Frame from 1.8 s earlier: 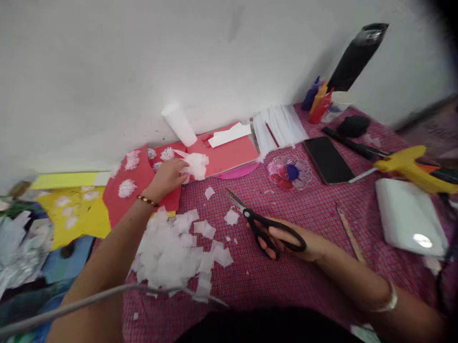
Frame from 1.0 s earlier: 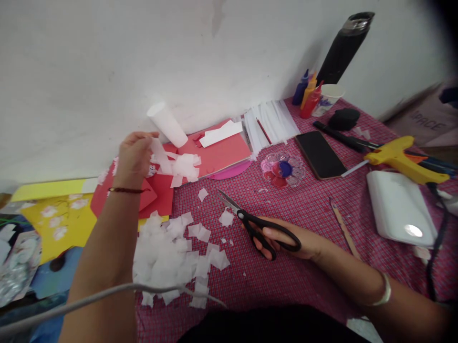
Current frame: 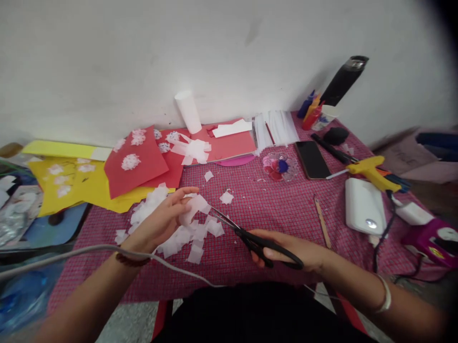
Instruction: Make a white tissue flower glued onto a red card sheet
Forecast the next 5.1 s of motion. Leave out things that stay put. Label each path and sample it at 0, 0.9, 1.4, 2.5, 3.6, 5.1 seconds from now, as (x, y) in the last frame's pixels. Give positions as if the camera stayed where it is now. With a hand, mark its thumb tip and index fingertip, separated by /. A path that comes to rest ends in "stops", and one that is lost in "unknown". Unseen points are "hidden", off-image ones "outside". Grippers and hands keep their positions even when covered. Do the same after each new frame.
black-handled scissors: (253, 243) (242, 230) (243, 229) (250, 229) (243, 226) (242, 228)
white tissue strip: (195, 207) (208, 207) (208, 208) (200, 211) (205, 216) (205, 212)
left hand: (197, 205)/(198, 191) (209, 210)/(201, 188) (211, 209)/(202, 187) (205, 207)/(205, 199) (211, 221)/(212, 221) (210, 220)/(206, 224)
right hand: (263, 254)/(242, 245) (241, 238)/(229, 232) (242, 235)/(231, 229) (256, 235)/(243, 237) (242, 233)/(235, 230) (239, 235)/(235, 233)

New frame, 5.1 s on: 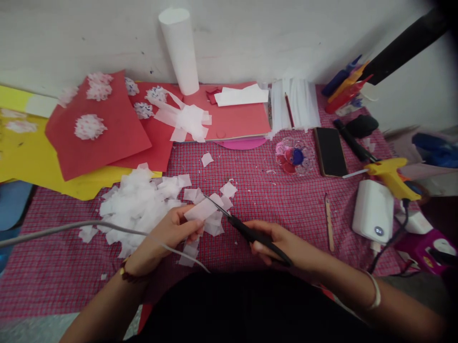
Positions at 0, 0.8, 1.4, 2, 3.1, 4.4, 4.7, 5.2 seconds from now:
black-handled scissors: (249, 233) (244, 240) (247, 227) (245, 224) (249, 216) (250, 216) (252, 217) (248, 235)
white tissue strip: (203, 210) (199, 214) (181, 210) (143, 175) hidden hidden hidden hidden
white tissue strip: hidden hidden hidden hidden hidden hidden (157, 132) (192, 207)
left hand: (209, 222)/(203, 225) (204, 213)/(202, 229) (194, 214)/(188, 218) (143, 167)/(142, 167) (169, 136)/(172, 138) unknown
right hand: (248, 247)/(236, 234) (250, 259)/(232, 243) (265, 231)/(234, 239) (259, 226)/(231, 232) (270, 221)/(233, 225) (267, 223)/(235, 226) (271, 232)/(237, 220) (258, 256)/(233, 238)

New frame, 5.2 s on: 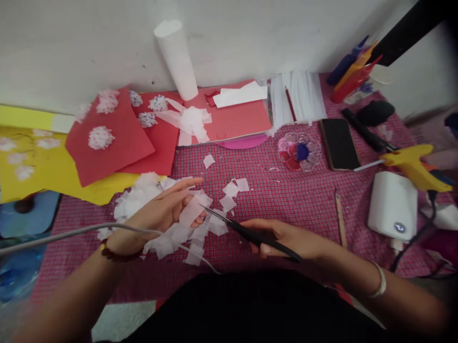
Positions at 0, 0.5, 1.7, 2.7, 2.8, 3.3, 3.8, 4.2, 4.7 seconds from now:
black-handled scissors: (250, 234) (249, 235) (252, 223) (254, 273) (252, 277) (242, 243) (244, 239) (249, 237) (246, 241)
white tissue strip: (195, 209) (195, 204) (200, 208) (176, 232) (173, 238) (191, 221) (202, 214) (204, 215) (204, 209)
left hand: (195, 196)/(203, 181) (199, 214)/(205, 177) (201, 219)/(211, 187) (170, 241)/(177, 240) (163, 229)/(170, 226) (184, 239)/(185, 242) (204, 210)/(201, 204) (209, 215)/(205, 214) (206, 214)/(199, 215)
right hand: (258, 255)/(236, 237) (261, 255)/(237, 235) (257, 232)/(243, 225) (271, 299)/(246, 276) (273, 305)/(243, 279) (261, 254)/(234, 251) (244, 263)/(226, 230) (252, 262)/(231, 235) (247, 267)/(230, 234)

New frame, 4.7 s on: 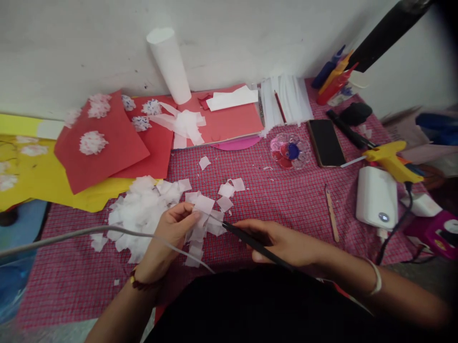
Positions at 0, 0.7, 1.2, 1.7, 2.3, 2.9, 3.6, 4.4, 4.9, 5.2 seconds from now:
black-handled scissors: (245, 238) (248, 225) (242, 220) (238, 218) (243, 207) (247, 209) (239, 210) (279, 201) (280, 205) (281, 207)
white tissue strip: (202, 210) (200, 212) (197, 203) (202, 204) (200, 192) (196, 184) (201, 185) hidden hidden hidden
left hand: (204, 214)/(197, 216) (203, 215)/(200, 201) (199, 198)/(200, 187) (204, 200)/(206, 191) (194, 176)/(205, 182) (199, 186)/(197, 197) (201, 192)/(202, 196) (183, 206)/(189, 200) (93, 255)/(91, 243) (85, 265)/(85, 254)
right hand: (247, 263)/(229, 233) (257, 247)/(238, 224) (254, 243)/(233, 215) (249, 235)/(231, 216) (252, 219)/(239, 210) (259, 222)/(239, 210) (249, 228)/(231, 210) (282, 214)/(279, 192) (281, 212)/(283, 193) (284, 213)/(284, 193)

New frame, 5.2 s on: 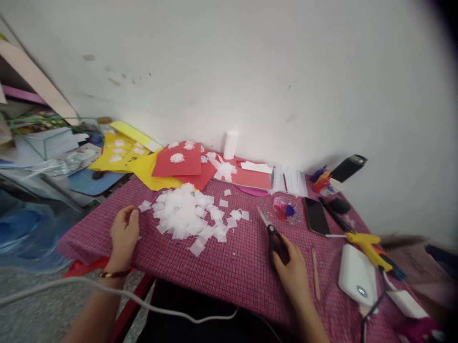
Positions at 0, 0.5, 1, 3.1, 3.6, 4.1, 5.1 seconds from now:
black-handled scissors: (273, 236) (274, 236) (271, 224) (265, 179) (261, 179) stops
small white tissue square: (145, 206) (145, 206) (145, 206) (145, 206) (145, 206) (149, 197) (220, 200)
left hand: (137, 211)/(136, 208) (154, 217)/(155, 214) (142, 213)/(141, 209) (144, 177)/(148, 177) (152, 198)/(148, 197) (152, 196)/(145, 195) (223, 200)/(219, 201)
right hand: (275, 251)/(278, 235) (275, 250)/(279, 236) (275, 249)/(277, 233) (253, 195)/(252, 189) (239, 212)/(236, 206) (238, 214)/(234, 210) (228, 209)/(231, 210)

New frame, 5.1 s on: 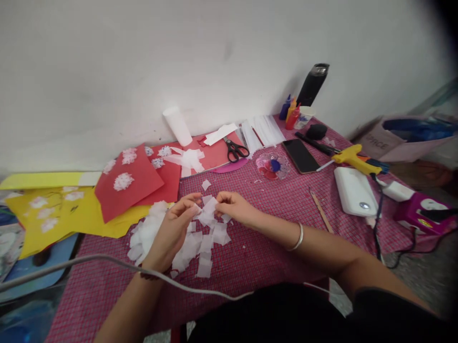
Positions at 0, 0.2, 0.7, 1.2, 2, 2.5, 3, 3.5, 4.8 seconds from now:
black-handled scissors: (233, 148) (233, 148) (233, 148) (233, 148) (231, 147) (229, 149) (265, 131) stops
red card sheet in clear sleeve: (217, 154) (217, 154) (217, 154) (217, 154) (217, 154) (217, 154) (217, 154) (217, 154) (227, 147)
left hand: (200, 208)/(197, 212) (208, 212)/(206, 216) (192, 203)/(190, 206) (192, 204)/(186, 201) (218, 172)/(219, 168) unknown
right hand: (214, 209)/(217, 209) (211, 216)/(216, 217) (215, 212)/(212, 210) (218, 212)/(214, 213) (234, 155)/(233, 152) (234, 158)/(231, 151) (266, 139)/(268, 133) (252, 149)/(244, 145) (244, 140)/(241, 136)

